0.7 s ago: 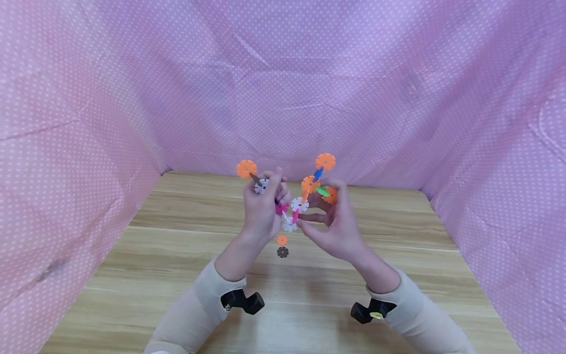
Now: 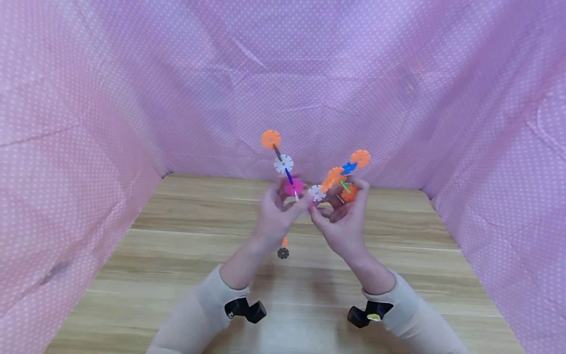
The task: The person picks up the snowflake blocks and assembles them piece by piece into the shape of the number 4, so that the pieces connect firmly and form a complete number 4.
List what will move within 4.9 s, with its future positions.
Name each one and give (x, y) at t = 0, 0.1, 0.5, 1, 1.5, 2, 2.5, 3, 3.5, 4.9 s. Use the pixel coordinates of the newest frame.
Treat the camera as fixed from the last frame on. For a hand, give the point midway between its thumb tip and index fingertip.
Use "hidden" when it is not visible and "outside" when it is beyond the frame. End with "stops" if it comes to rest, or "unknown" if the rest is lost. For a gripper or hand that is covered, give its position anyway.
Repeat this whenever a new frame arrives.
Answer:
multicolored snowflake block assembly: (316, 193) (315, 192) (307, 195) (297, 198) (297, 199) (286, 195) (284, 195) (285, 195) (285, 196) (292, 204)
brown snowflake block: (283, 253) (283, 253) (283, 253) (283, 253) (283, 253) (283, 253) (283, 254) (291, 256) (313, 219) (318, 190)
left hand: (306, 185) (312, 190) (306, 189) (308, 199) (309, 201) (298, 197) (295, 197) (296, 198) (296, 198) (304, 207)
right hand: (322, 196) (323, 197) (322, 198) (323, 203) (329, 205) (299, 226) (281, 264) (287, 260) (310, 217) (316, 187)

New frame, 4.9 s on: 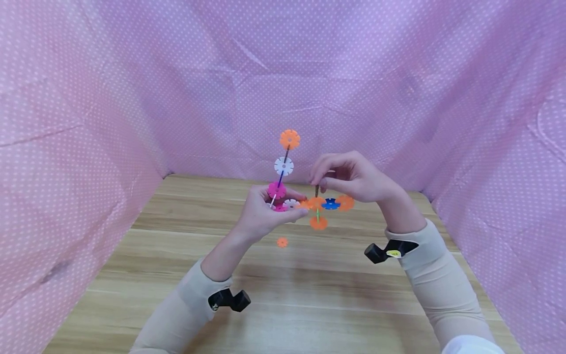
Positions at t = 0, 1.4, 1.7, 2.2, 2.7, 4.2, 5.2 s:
multicolored snowflake block assembly: (291, 204) (288, 200) (286, 202) (289, 205) (288, 207) (279, 197) (281, 199)
brown snowflake block: (317, 190) (310, 188) (310, 189) (312, 196) (313, 198) (301, 182) (305, 185)
left hand: (303, 207) (298, 202) (299, 203) (301, 208) (301, 213) (288, 204) (291, 202)
right hand: (315, 188) (308, 198) (309, 198) (311, 206) (313, 208) (304, 209) (272, 251)

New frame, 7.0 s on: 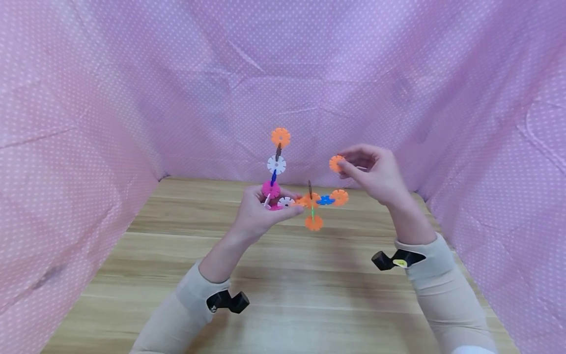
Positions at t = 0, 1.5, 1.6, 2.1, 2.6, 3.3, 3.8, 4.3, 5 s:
brown snowflake block: (310, 189) (308, 189) (307, 188) (307, 190) (308, 193) (314, 199) stops
orange snowflake block: (337, 164) (304, 173) (303, 171) (303, 173) (308, 178) (315, 183) (319, 183) (314, 177) (319, 181)
right hand: (337, 161) (304, 177) (303, 174) (304, 174) (308, 199) (315, 200) (319, 187) (316, 186) (326, 187)

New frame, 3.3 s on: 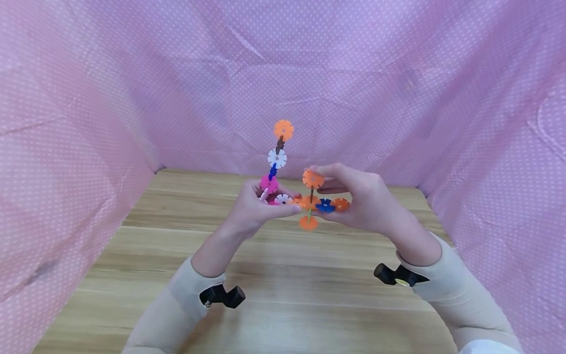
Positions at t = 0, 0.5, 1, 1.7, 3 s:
right hand: (313, 195) (318, 182) (315, 180) (326, 182) (317, 215)

